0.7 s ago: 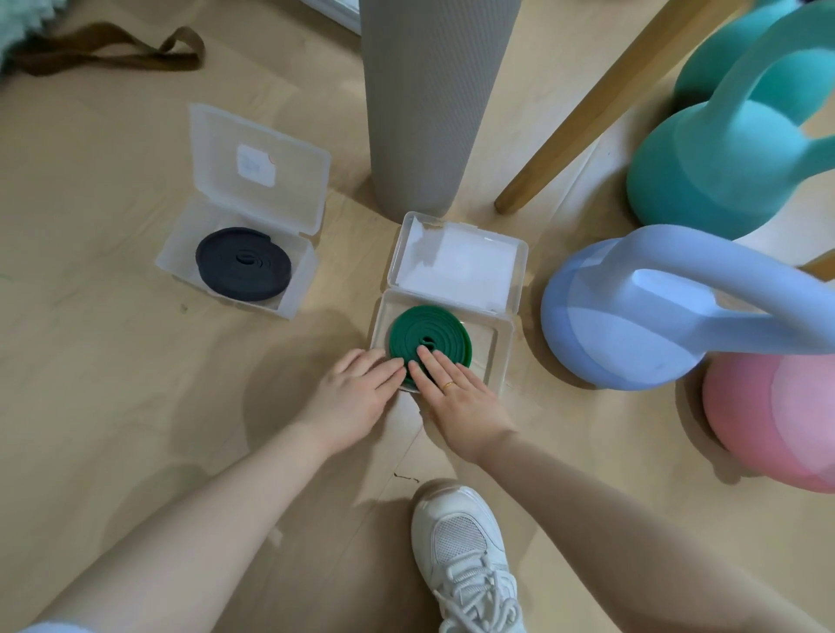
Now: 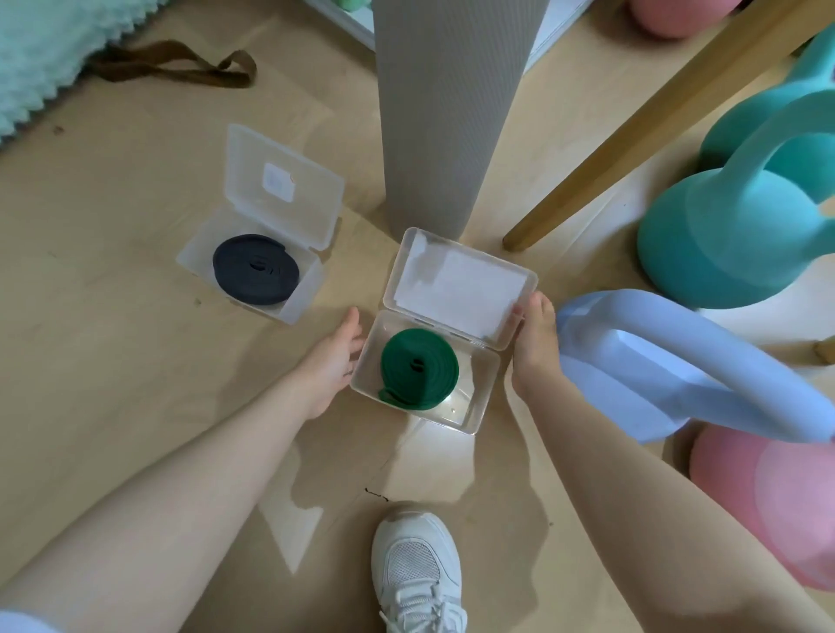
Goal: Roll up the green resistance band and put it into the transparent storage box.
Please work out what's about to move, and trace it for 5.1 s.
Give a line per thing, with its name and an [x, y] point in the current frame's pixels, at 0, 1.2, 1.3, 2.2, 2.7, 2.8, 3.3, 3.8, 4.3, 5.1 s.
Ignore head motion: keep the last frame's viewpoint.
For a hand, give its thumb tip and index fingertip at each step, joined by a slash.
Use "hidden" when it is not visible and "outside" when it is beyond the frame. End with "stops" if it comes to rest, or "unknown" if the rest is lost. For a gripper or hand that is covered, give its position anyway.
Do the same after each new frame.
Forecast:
transparent storage box with white card in lid: [444, 332] [428, 367] [428, 368] [438, 349] [438, 346] [439, 343] stops
frosted plastic box with black band: [265, 228] [265, 228] [265, 228] [265, 228] [265, 228] [265, 228] [265, 228] [265, 228] [265, 228] [239, 276]
left hand: [357, 308]/[363, 326] [374, 371]/[371, 353] [374, 371]/[368, 349] [381, 359]/[368, 335] [382, 355]/[369, 339] [384, 353]/[369, 336] [385, 350]/[369, 335] [388, 350]/[379, 338] [307, 277]/[311, 262] [146, 263]/[197, 279]
right hand: [527, 293]/[517, 291] [428, 398]/[417, 397] [428, 398]/[417, 397] [471, 397]/[472, 401] [478, 391]/[475, 400] [466, 380]/[458, 387] [420, 378]/[422, 375] [434, 372]/[427, 380] [357, 270]/[361, 270] [282, 248]/[288, 249]

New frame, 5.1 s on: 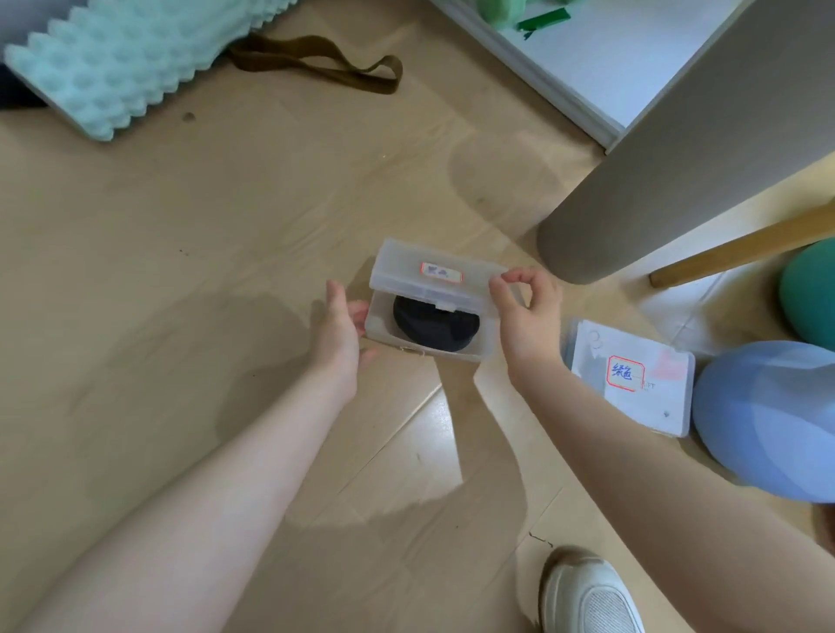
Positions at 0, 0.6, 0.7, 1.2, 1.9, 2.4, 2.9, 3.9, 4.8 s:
frosted plastic box with black band: [434, 300] [437, 305] [437, 304] [443, 293] [452, 247] [465, 257] [457, 305] [463, 332] [459, 330]
left hand: [335, 278]/[376, 299] [384, 322]/[372, 305] [388, 321]/[383, 314] [392, 325]/[400, 312] [435, 313]/[389, 249] [448, 311]/[392, 220] [427, 331]/[399, 248] [428, 314]/[418, 270] [401, 283]/[418, 304]
right hand: [494, 276]/[500, 278] [459, 339]/[448, 340] [459, 338]/[445, 338] [470, 336]/[450, 324] [456, 288]/[476, 217] [481, 311]/[475, 266] [472, 339]/[472, 278] [500, 321]/[485, 301] [546, 314]/[512, 335]

